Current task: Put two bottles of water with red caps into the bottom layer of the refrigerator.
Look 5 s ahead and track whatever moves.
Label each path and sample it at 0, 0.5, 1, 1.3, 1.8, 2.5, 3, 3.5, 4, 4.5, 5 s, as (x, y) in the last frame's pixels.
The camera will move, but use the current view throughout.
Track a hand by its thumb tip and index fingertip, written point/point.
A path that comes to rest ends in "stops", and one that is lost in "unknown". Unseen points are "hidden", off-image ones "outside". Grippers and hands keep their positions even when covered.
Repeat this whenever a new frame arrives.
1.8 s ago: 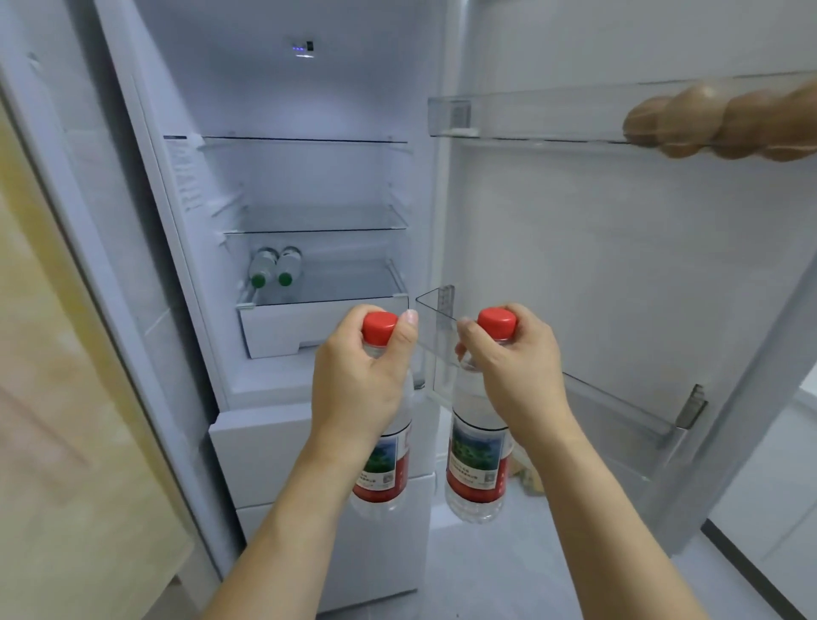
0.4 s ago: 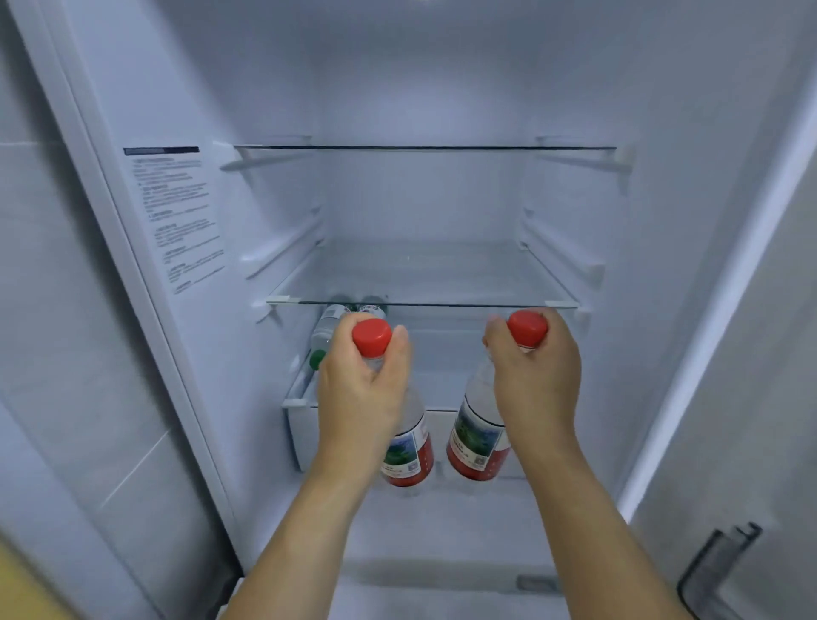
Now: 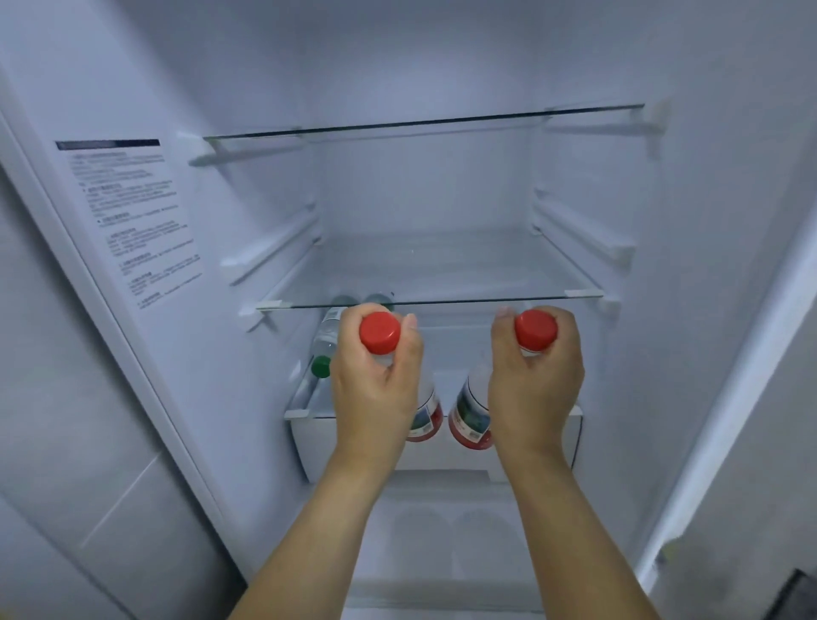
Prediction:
red-capped water bottle: (406, 394) (411, 370) (402, 354) (408, 348) (405, 335) (407, 328) (407, 326) (403, 323) (403, 332) stops
red-capped water bottle: (485, 394) (480, 370) (457, 352) (456, 344) (448, 332) (444, 324) (441, 325) (436, 322) (437, 329) stops
left hand: (413, 317)/(400, 322) (418, 320)/(405, 317) (419, 364)/(421, 345) (431, 378)/(432, 347) (418, 371)/(412, 327) (418, 367)/(408, 325) (418, 360)/(408, 325) (414, 358)/(407, 335) (367, 375)/(350, 334) (315, 429)/(293, 377) (116, 563)/(99, 469)
right hand: (505, 305)/(517, 318) (507, 302)/(518, 310) (472, 334)/(481, 329) (454, 352)/(468, 326) (444, 348)/(463, 319) (447, 338)/(453, 318) (451, 336)/(448, 316) (440, 356)/(439, 357) (430, 388)/(449, 343) (389, 435)/(403, 372) (247, 532)/(259, 433)

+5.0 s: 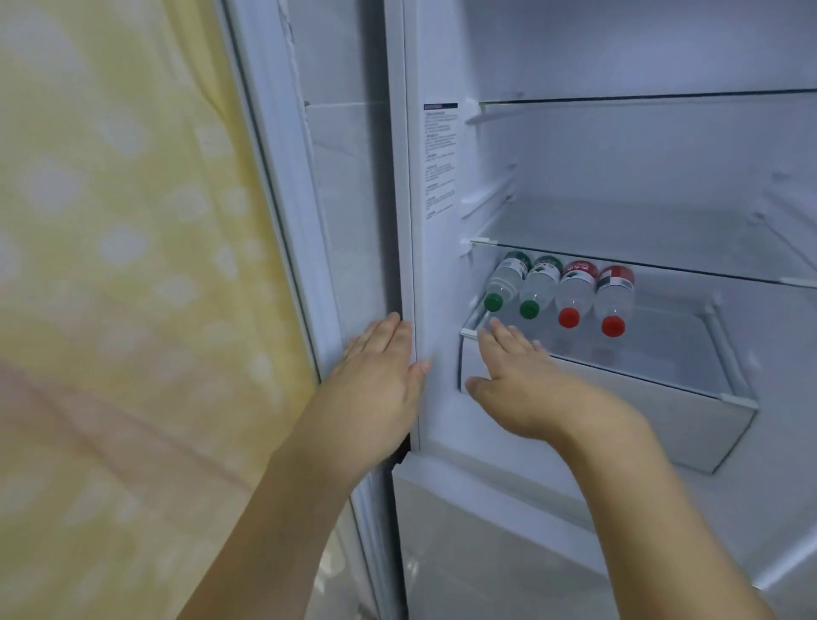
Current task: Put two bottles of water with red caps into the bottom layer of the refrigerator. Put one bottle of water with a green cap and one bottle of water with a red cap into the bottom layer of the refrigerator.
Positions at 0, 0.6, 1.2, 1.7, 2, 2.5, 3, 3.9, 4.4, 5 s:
left hand: (422, 350)/(406, 305) (256, 445)/(224, 374) outside unknown
right hand: (473, 370)/(481, 319) (326, 422)/(319, 357) (103, 602)/(103, 488) outside unknown

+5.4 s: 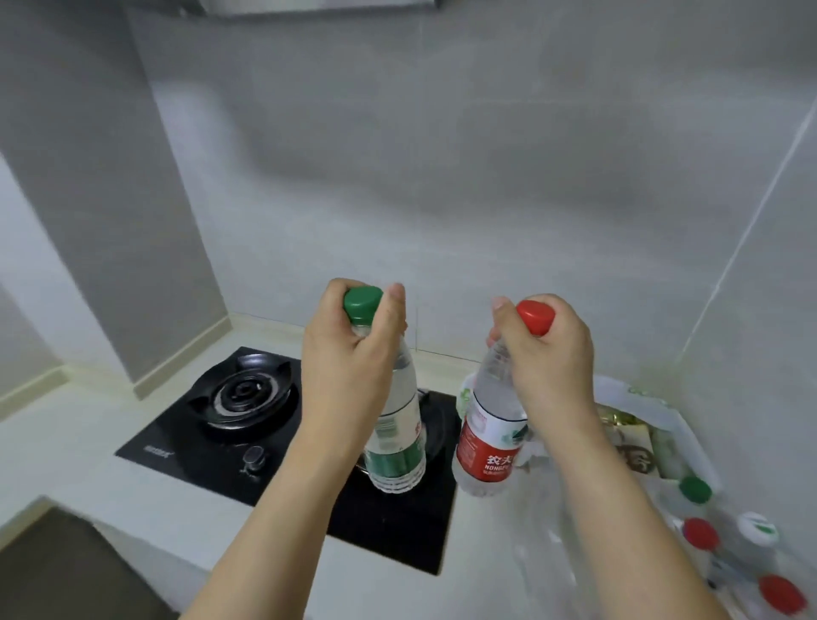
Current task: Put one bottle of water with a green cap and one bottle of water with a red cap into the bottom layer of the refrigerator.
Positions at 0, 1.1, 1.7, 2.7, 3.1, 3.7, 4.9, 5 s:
green-capped water bottle: (391, 407) outside hidden hidden hidden hidden hidden hidden
red-capped water bottle: (497, 409) outside hidden hidden hidden hidden hidden hidden
left hand: (397, 277)/(389, 301) outside unknown
right hand: (499, 294)/(507, 324) outside unknown

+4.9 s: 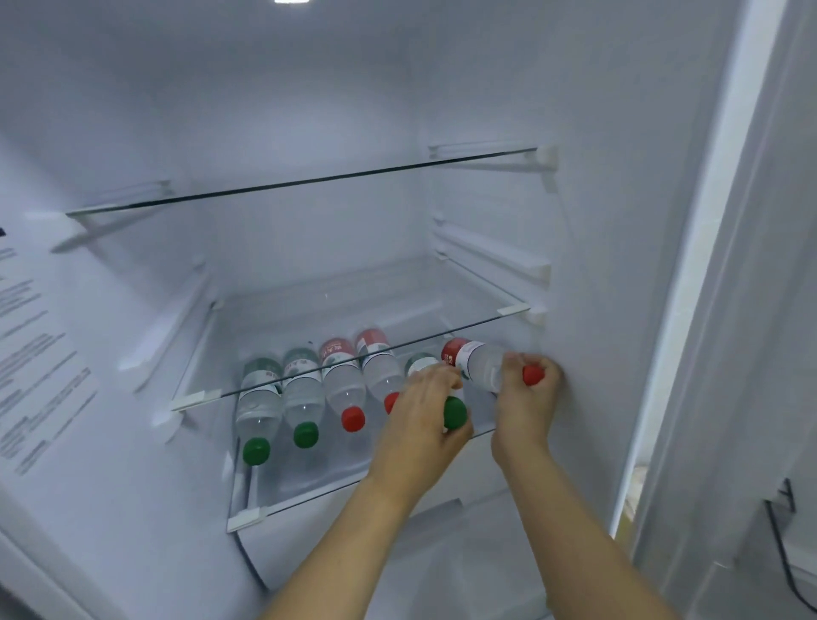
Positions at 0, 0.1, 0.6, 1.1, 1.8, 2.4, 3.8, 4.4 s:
green-capped water bottle: (431, 381) (429, 375) (414, 348) (414, 349) (416, 355) (416, 355) hidden hidden
red-capped water bottle: (483, 362) (476, 356) (453, 343) (447, 340) (450, 347) (450, 347) hidden hidden
left hand: (464, 418)/(462, 383) (461, 413)/(460, 378) (448, 409)/(433, 368) (448, 403)/(434, 366) (431, 394)/(405, 359) (356, 438)/(318, 401) unknown
right hand: (510, 352)/(520, 355) (498, 352)/(512, 351) (469, 361)/(476, 352) (464, 361)/(475, 343) (474, 377)/(475, 377) (395, 448)/(399, 385) unknown

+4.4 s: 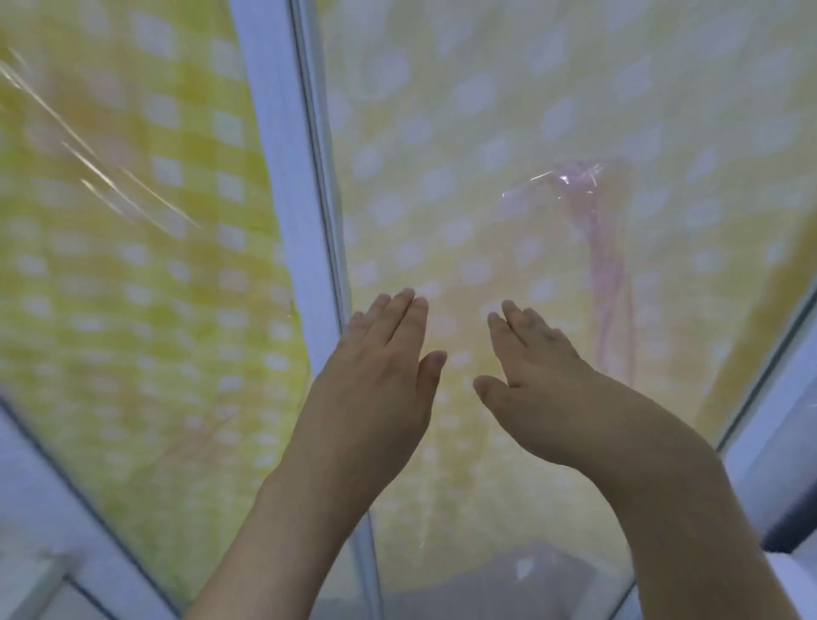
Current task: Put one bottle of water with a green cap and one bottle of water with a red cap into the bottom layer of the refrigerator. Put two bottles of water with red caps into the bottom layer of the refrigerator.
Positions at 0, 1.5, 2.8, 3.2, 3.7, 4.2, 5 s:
left hand: (443, 347)/(419, 302) outside outside outside unknown
right hand: (479, 362)/(491, 299) outside outside outside outside unknown

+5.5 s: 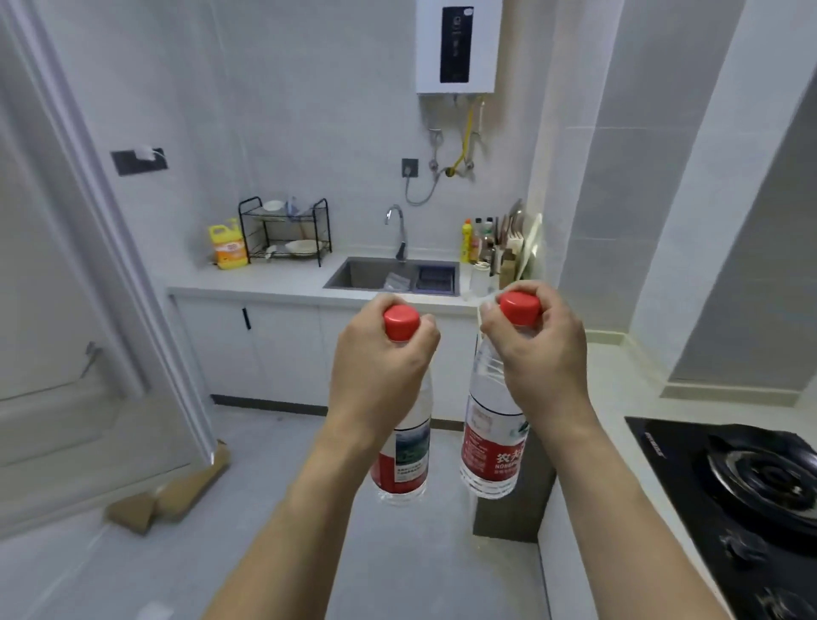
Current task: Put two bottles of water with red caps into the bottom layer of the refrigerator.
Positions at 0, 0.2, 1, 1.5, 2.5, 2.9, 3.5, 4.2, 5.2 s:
red-capped water bottle: (402, 415) (281, 426) outside outside hidden hidden hidden hidden hidden
red-capped water bottle: (497, 407) (379, 399) outside outside outside outside outside outside outside
left hand: (435, 315)/(424, 327) (303, 321)/(292, 334) outside outside unknown
right hand: (482, 300)/(499, 292) (350, 303)/(367, 294) outside outside unknown

